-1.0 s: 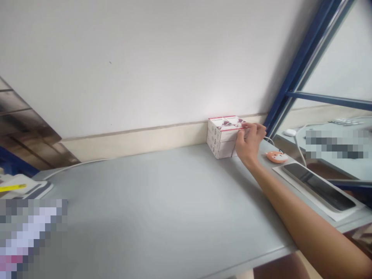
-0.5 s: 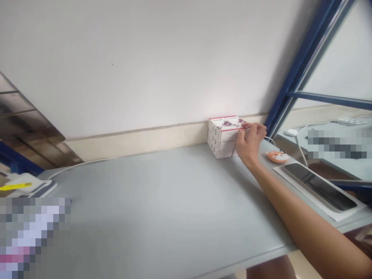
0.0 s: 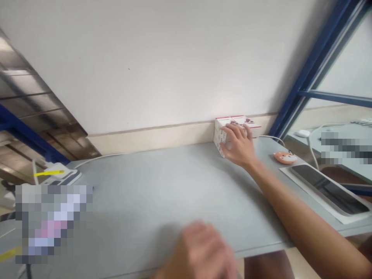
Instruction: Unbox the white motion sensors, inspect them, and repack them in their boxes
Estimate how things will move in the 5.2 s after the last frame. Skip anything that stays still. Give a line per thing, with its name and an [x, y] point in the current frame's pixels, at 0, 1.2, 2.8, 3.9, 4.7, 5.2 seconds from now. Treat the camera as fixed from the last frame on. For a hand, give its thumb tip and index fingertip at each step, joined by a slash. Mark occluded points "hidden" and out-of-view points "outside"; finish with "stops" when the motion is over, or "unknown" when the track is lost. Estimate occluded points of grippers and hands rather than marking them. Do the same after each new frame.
white and red detector box: [229, 128] [190, 167] [186, 173] [180, 157] [155, 161] [155, 161]
white motion sensor: hidden hidden [187, 170] [209, 146] [199, 167] [194, 172]
clear plastic bag: hidden hidden [190, 166] [212, 145] [201, 164] [195, 167]
left hand: [239, 264]/[236, 273] [196, 177]/[179, 153] [183, 178]/[185, 183] [178, 165]/[173, 151] [197, 173]/[197, 167] [186, 165]/[196, 167]
right hand: [224, 142]/[221, 129] [196, 173]/[192, 160] [199, 166]/[195, 167] [223, 137]/[227, 141] [206, 152]/[209, 156] [200, 152]/[204, 159]

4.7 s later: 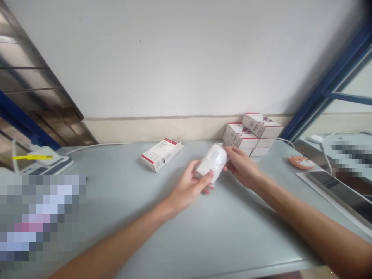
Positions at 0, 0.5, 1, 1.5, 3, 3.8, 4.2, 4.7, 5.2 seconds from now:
white motion sensor: [212, 164] [206, 169] [210, 171] [183, 161] [202, 183] [208, 191] stops
clear plastic bag: [213, 161] [209, 163] [223, 147] [204, 153] stops
left hand: [212, 171]/[208, 164] [199, 160]/[208, 164] [207, 170]/[210, 172] [178, 152]/[182, 145] [195, 174]/[211, 177] [201, 181]/[216, 184] [205, 174]/[221, 192] [206, 171]/[223, 194] [207, 172]/[223, 196]
right hand: [219, 148]/[221, 153] [217, 147]/[218, 156] [241, 127]/[238, 133] [217, 151]/[217, 154] [235, 130]/[231, 138] [271, 111]/[267, 116] [269, 113]/[265, 111] [270, 114]/[273, 111] [268, 115]/[275, 113]

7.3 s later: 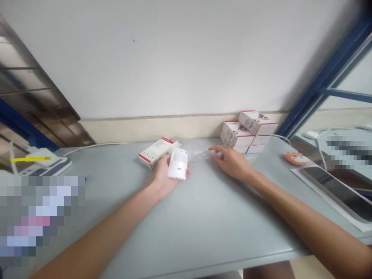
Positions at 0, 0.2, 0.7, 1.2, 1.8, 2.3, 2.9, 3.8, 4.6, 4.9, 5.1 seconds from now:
white motion sensor: [178, 164] [180, 165] [185, 170] [186, 170] [195, 169] [202, 175] [196, 172] [193, 169] stops
clear plastic bag: [199, 154] [201, 154] [201, 148] [205, 146] [194, 152] [198, 154] [200, 148] [197, 148] [194, 147] [193, 147] [194, 144]
left hand: [175, 157]/[182, 154] [179, 155]/[187, 156] [184, 152]/[195, 162] [188, 155]/[191, 160] [193, 158]/[194, 157] [202, 167]/[200, 164] [196, 161]/[192, 159] [191, 160]/[191, 159] [187, 157]/[187, 153] [186, 156]/[187, 156] [184, 155]/[185, 156]
right hand: [214, 157]/[209, 151] [215, 152]/[210, 149] [216, 146]/[214, 142] [223, 141]/[228, 130] [206, 152]/[209, 158] [209, 155]/[210, 156] [211, 156]/[216, 161] [209, 158]/[212, 160] [204, 162]/[213, 172] [202, 163]/[203, 168] [202, 159]/[203, 170]

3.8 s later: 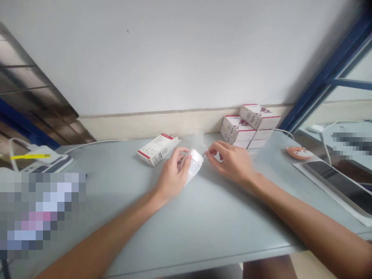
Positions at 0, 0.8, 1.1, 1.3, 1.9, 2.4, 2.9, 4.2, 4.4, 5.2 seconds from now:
white motion sensor: [192, 165] [190, 166] [190, 166] [190, 165] [195, 158] [196, 159] [196, 158] [195, 154] stops
clear plastic bag: [195, 143] [192, 143] [191, 142] [192, 139] [198, 130] [196, 133] [193, 131] [201, 131] [201, 133] [199, 144]
left hand: [190, 156]/[190, 154] [186, 153]/[186, 148] [185, 152]/[186, 151] [183, 151]/[184, 151] [189, 152]/[189, 147] [195, 158]/[192, 150] [194, 159]/[190, 152] [194, 157]/[188, 151] [188, 153]/[188, 155] [194, 159]/[194, 147]
right hand: [208, 153]/[212, 156] [203, 157]/[213, 168] [202, 159]/[203, 164] [201, 154]/[203, 166] [205, 149]/[205, 148] [206, 150]/[204, 145] [208, 147]/[202, 142] [208, 153]/[205, 154] stops

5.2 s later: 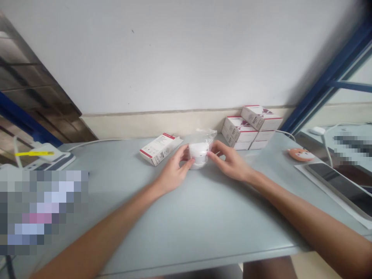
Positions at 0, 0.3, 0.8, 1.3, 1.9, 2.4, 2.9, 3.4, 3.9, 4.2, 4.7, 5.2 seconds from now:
white motion sensor: [199, 154] [199, 155] [202, 161] [202, 163] [201, 158] [201, 157] [195, 157] [191, 155] [186, 152] [188, 152] [188, 150] [196, 152]
clear plastic bag: [201, 144] [200, 145] [201, 153] [201, 155] [202, 150] [201, 154] [195, 156] [192, 155] [189, 156] [191, 157] [192, 156] [198, 153]
left hand: [196, 159]/[196, 147] [197, 159]/[195, 147] [193, 159]/[194, 155] [193, 165]/[194, 157] [197, 162]/[193, 147] [201, 165]/[192, 143] [202, 163]/[195, 150] [190, 151]/[191, 149] [193, 154]/[184, 138] [198, 159]/[185, 141] [200, 161]/[181, 139] [197, 158]/[181, 142]
right hand: [208, 153]/[209, 156] [208, 154]/[208, 152] [207, 156]/[197, 152] [207, 158]/[197, 154] [207, 156]/[205, 147] [206, 168]/[201, 163] [201, 172]/[198, 164] [207, 157]/[205, 154] [209, 158]/[205, 151] [207, 161]/[205, 148] [206, 152]/[203, 150] [211, 146]/[213, 153]

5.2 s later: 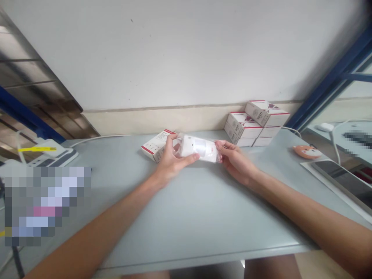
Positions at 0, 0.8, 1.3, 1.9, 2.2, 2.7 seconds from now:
white motion sensor: [198, 149] [199, 154] [199, 154] [198, 159] [197, 158] [195, 161]
clear plastic bag: [200, 150] [201, 154] [201, 154] [201, 159] [201, 158] [197, 161]
left hand: [199, 154]/[182, 138] [199, 163]/[197, 147] [199, 161]/[198, 147] [195, 169]/[202, 149] [192, 167]/[200, 148] [202, 164]/[202, 151]
right hand: [214, 142]/[215, 149] [212, 146]/[213, 149] [211, 143]/[211, 151] [209, 157]/[204, 139] [207, 153]/[209, 157] [211, 150]/[214, 153]

